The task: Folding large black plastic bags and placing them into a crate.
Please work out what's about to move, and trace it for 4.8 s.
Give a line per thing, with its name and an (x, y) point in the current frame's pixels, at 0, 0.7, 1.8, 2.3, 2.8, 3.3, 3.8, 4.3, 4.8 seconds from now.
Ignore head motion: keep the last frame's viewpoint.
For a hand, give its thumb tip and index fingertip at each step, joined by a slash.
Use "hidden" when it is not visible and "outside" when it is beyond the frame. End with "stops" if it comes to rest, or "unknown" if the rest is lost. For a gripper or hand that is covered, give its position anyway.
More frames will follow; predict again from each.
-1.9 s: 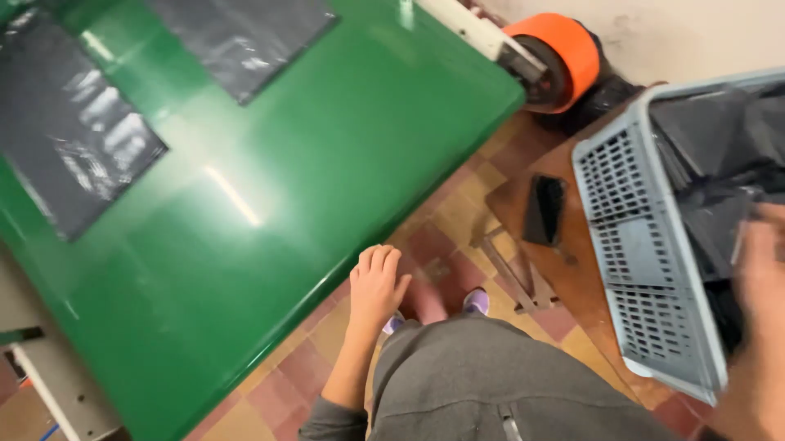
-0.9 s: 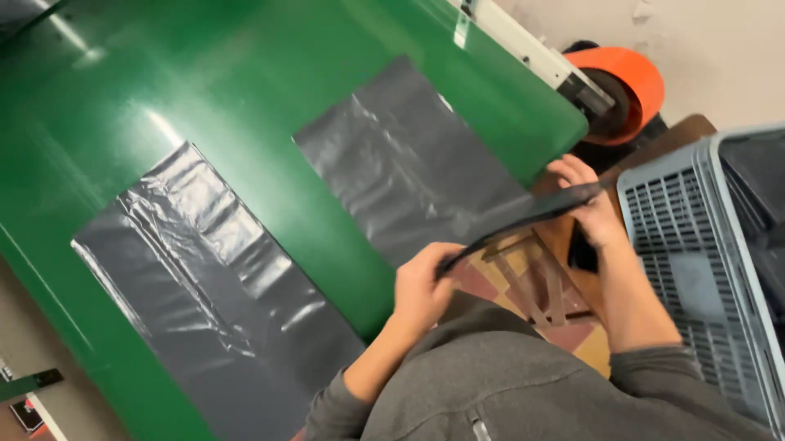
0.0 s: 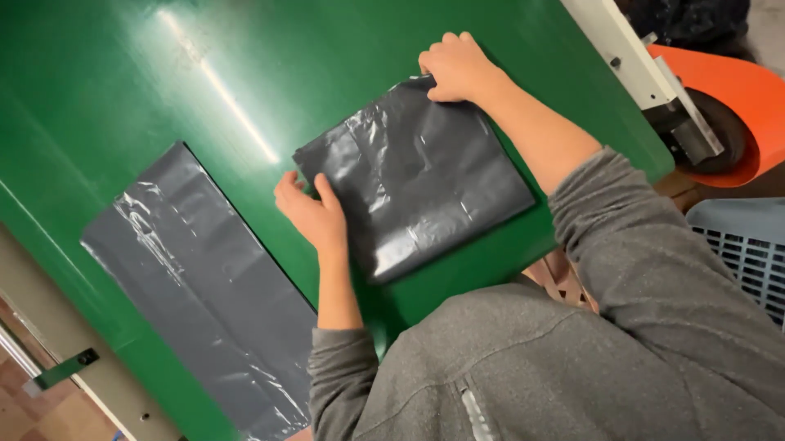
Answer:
black plastic bag: (415, 181) (432, 196) (460, 234) (453, 237) (438, 236) stops
black plastic bag: (208, 294) (208, 294) (208, 294) (208, 294) (203, 377) (184, 376) (216, 285) (219, 291) (202, 323)
left hand: (320, 179)/(301, 176) (354, 225)/(341, 211) (459, 250)/(458, 257) (422, 238)/(397, 245) (338, 400)/(286, 373) (237, 440)/(227, 434) (125, 264)/(117, 261) (158, 269)/(129, 264) (96, 329)/(156, 295)
right hand: (432, 94)/(429, 72) (520, 202)/(511, 198) (472, 277)/(463, 263) (485, 242)/(482, 238) (360, 382)/(327, 376) (350, 373)/(340, 370) (235, 217)/(235, 210) (235, 213)/(228, 196) (269, 312)/(258, 315)

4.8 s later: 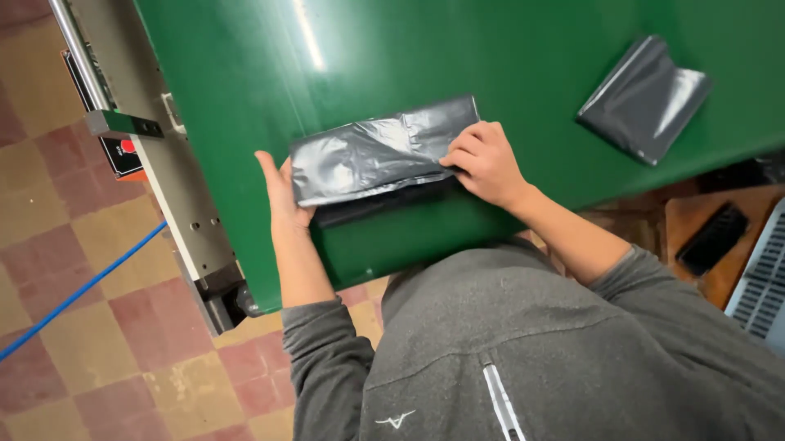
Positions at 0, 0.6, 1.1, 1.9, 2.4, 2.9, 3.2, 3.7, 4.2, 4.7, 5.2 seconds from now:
black plastic bag: (644, 100) (644, 100) (644, 100) (703, 113) (682, 105) (771, 185) outside outside hidden hidden hidden
black plastic bag: (383, 159) (424, 180) (464, 169) outside (784, 98) outside outside outside outside outside hidden
left hand: (261, 151)/(314, 138) (381, 242)/(374, 238) (416, 152)/(402, 166) (699, 88)/(673, 87) (702, 83)/(674, 73) outside outside outside outside (713, 337)/(721, 312) (544, 356)/(520, 321)
right hand: (454, 165)/(448, 160) (413, 232)/(397, 214) (481, 189)/(469, 184) (778, 114)/outside (746, 102)/outside outside outside outside outside outside (601, 347)/(600, 320)

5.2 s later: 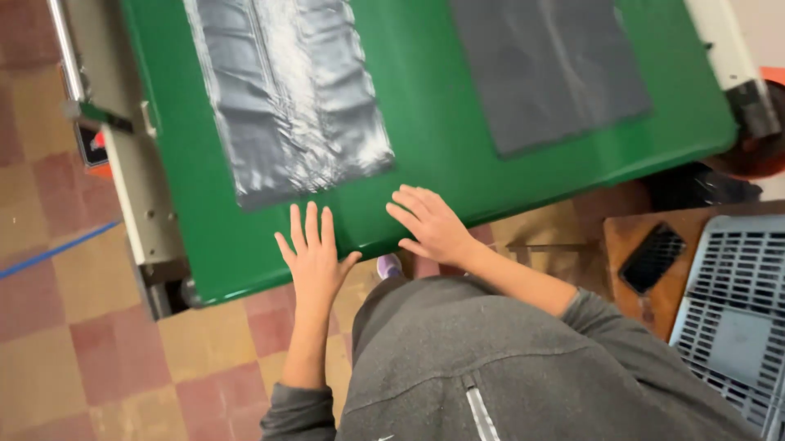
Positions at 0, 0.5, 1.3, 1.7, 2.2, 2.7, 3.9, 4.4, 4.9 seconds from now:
black plastic bag: (294, 92) (328, 128) (324, 81) (325, 81) (306, 109) (322, 112) (382, 168) stops
black plastic bag: (552, 61) (552, 61) (552, 61) (552, 61) (552, 61) (552, 61) (561, 82) (604, 134) (566, 91)
left hand: (359, 257)/(326, 211) (319, 273)/(320, 256) (241, 54)/(234, 60) (299, 55)/(287, 40) (185, 85)/(229, 83) (277, 174)/(271, 172) (508, 209)/(543, 179) (599, 220)/(627, 204) (522, 43)/(513, 45)
right hand: (405, 245)/(392, 207) (418, 238)/(410, 232) outside (345, 11)/outside (352, 116)/(338, 103) (304, 167)/(287, 147) (552, 232)/(553, 207) (756, 190)/(755, 167) (665, 3)/outside

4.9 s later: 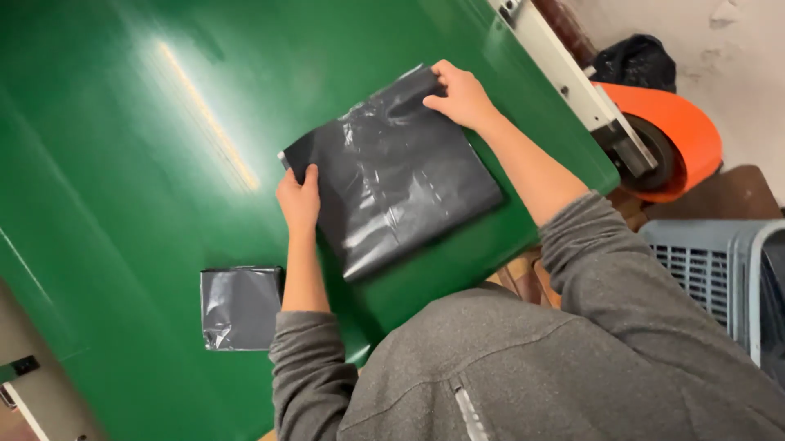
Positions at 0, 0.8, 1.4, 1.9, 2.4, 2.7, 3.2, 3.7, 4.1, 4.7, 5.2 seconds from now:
black plastic bag: (240, 309) (240, 309) (240, 309) (240, 309) (240, 309) (240, 309) (198, 316) (214, 357) outside (610, 438) outside
black plastic bag: (392, 174) (406, 191) (425, 178) (448, 199) (448, 213) (308, 277) (205, 301) (214, 362) outside outside outside
left hand: (312, 166)/(308, 166) (297, 213)/(352, 188) (400, 250)/(395, 249) (409, 193)/(412, 214) (411, 227)/(398, 228) (252, 324)/(237, 323) (177, 304)/(145, 300) (205, 335)/(193, 318) outside/(420, 440) outside (579, 429)/(614, 429)
right hand: (425, 103)/(432, 77) (467, 175)/(461, 170) (460, 229)/(447, 215) (477, 229)/(471, 221) (463, 236)/(466, 232) (327, 291)/(326, 261) (216, 314)/(221, 284) (218, 359)/(226, 310) (422, 424)/(438, 403) (626, 433)/(636, 425) outside

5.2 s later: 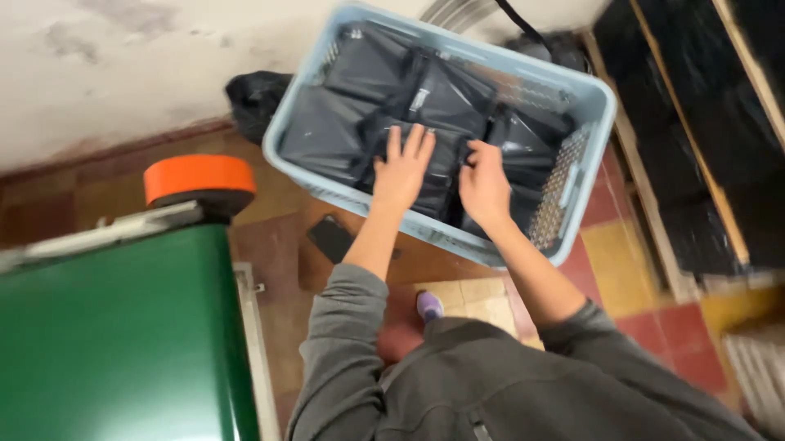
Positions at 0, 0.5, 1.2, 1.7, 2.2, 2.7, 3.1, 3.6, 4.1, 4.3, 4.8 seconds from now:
black plastic bag: hidden outside outside outside outside outside outside outside (292, 409) (299, 390) (341, 383)
black plastic bag: hidden (221, 327) (221, 327) (221, 327) (221, 327) (221, 327) (221, 327) (221, 327) (221, 327) (221, 327) (261, 269)
left hand: (417, 167)/(429, 136) (327, 362)/(307, 350) outside outside outside outside outside outside outside outside (372, 358)/(340, 340)
right hand: (466, 170)/(469, 147) (331, 324)/(312, 318) outside (351, 427)/outside (209, 439)/(200, 435) (184, 430)/(162, 426) outside outside outside (303, 413)/(295, 412) (420, 280)/(403, 281)

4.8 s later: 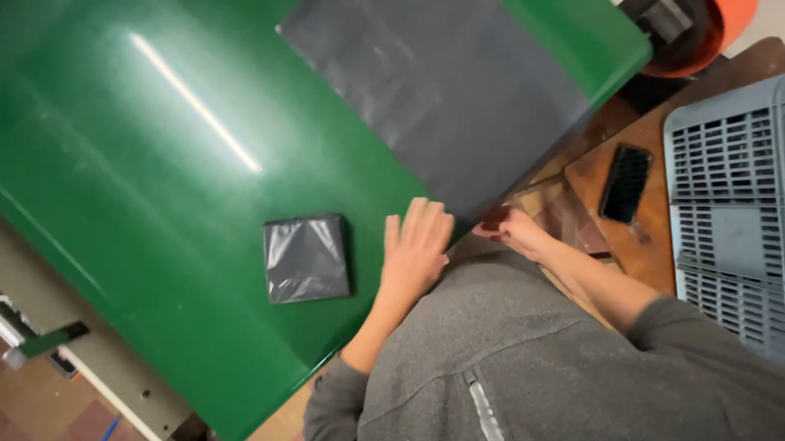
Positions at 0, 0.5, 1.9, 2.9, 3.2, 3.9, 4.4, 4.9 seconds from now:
black plastic bag: (307, 258) (307, 258) (307, 258) (307, 258) (307, 258) (307, 258) (360, 211) (337, 222)
black plastic bag: (442, 98) (500, 73) (502, 30) (522, 65) (506, 66) (432, 147) (342, 218) (406, 207)
left hand: (435, 253)/(432, 216) (530, 193)/(545, 168) (388, 69)/(428, 50) (501, 77)/(497, 99) (465, 74)/(457, 86) (409, 166)/(392, 167) (323, 212)/(300, 209) (358, 205)/(346, 195)
right hand: (496, 237)/(479, 226) (611, 162)/(605, 140) outside (529, 115)/(521, 107) (524, 83)/(525, 81) (454, 145)/(446, 127) (362, 222)/(363, 197) (390, 221)/(398, 162)

